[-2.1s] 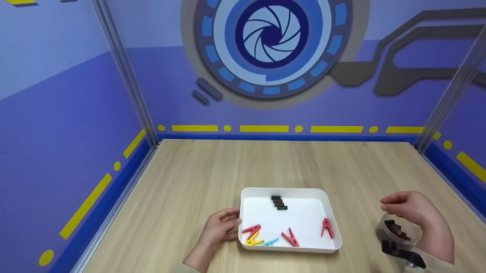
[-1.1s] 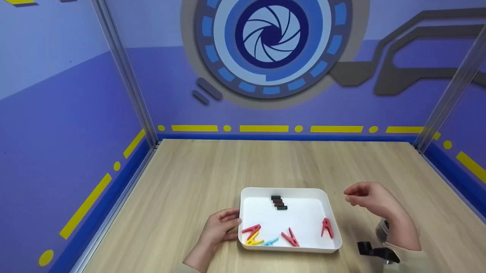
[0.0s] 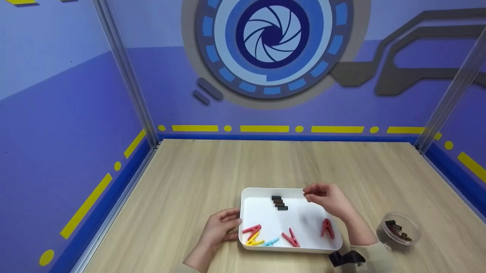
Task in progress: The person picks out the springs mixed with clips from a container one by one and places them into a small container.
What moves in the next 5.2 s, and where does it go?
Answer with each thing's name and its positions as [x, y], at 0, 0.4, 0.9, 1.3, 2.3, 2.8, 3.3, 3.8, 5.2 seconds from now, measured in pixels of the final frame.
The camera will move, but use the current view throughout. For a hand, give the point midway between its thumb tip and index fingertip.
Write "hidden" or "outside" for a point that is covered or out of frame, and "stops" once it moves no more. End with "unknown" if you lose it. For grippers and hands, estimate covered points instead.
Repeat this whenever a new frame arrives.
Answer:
small black spring: [283, 208] [283, 208] [283, 208] [284, 211] [283, 216] [283, 212] [284, 209] [292, 203] [367, 192]
right hand: [307, 197] [292, 202] [287, 210] [287, 215] [287, 219] [286, 216] [287, 213] [294, 206] [367, 195]

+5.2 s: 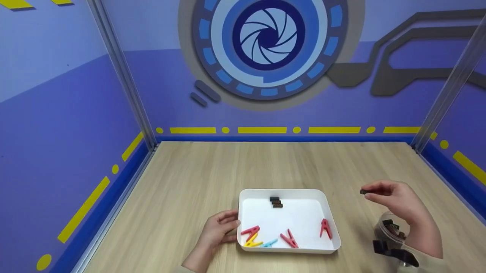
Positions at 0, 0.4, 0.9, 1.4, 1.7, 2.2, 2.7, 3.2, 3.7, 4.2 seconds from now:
small black spring: [364, 192] [383, 199] [397, 208] [401, 217] hidden hidden hidden hidden hidden hidden
right hand: [364, 195] [384, 201] [398, 211] [402, 216] [401, 215] [388, 200] [362, 189] [329, 187] [298, 186] [282, 197]

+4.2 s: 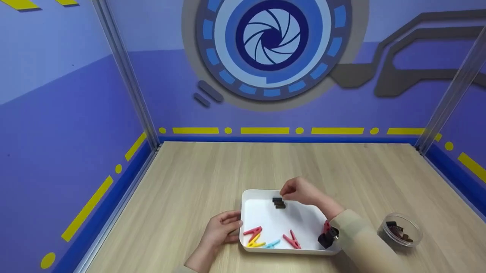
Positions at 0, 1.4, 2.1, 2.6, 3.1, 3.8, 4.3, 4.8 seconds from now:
small brown spring: [280, 206] [280, 210] [289, 200] [303, 196] [327, 194] [379, 198] [406, 213] [409, 220]
right hand: [285, 198] [285, 213] [293, 203] [307, 198] [330, 196] [382, 201] [408, 215] [412, 219]

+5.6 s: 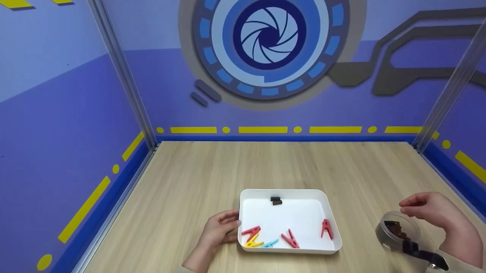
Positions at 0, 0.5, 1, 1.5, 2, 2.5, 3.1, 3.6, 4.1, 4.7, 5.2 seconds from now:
small dark brown spring: [277, 202] [277, 202] [277, 202] [277, 202] [277, 202] [277, 202] [277, 202] [276, 203] [276, 209] [279, 203] [290, 196]
right hand: [401, 210] [392, 200] [380, 193] [359, 185] [335, 186] [306, 187] [284, 197] [281, 203] [279, 211] [282, 206] [293, 199]

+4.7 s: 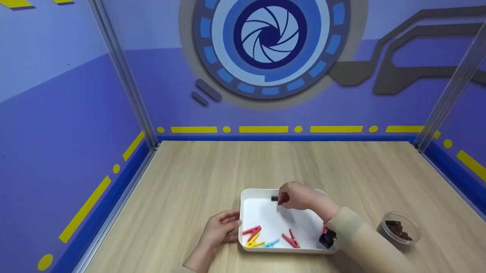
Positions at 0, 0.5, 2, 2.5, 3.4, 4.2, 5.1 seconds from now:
small dark brown spring: [280, 203] [291, 195] [354, 188] [383, 194] [403, 216] hidden hidden
right hand: [283, 206] [294, 199] [356, 191] [384, 198] [405, 217] [392, 197] [370, 183]

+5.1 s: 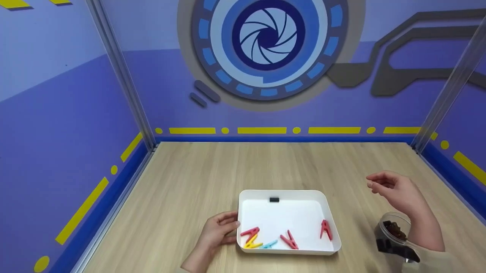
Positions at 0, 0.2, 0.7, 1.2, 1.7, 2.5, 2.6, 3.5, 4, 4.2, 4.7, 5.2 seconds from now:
thick dark green spring: [274, 199] [274, 199] [274, 199] [274, 199] [274, 199] [274, 200] [274, 201] [277, 209] [282, 201] [285, 199] [297, 198] [314, 200]
right hand: [368, 184] [362, 182] [339, 184] [313, 190] [288, 199] [278, 206] [278, 206] [280, 212] [283, 205] [286, 203] [299, 203] [314, 204]

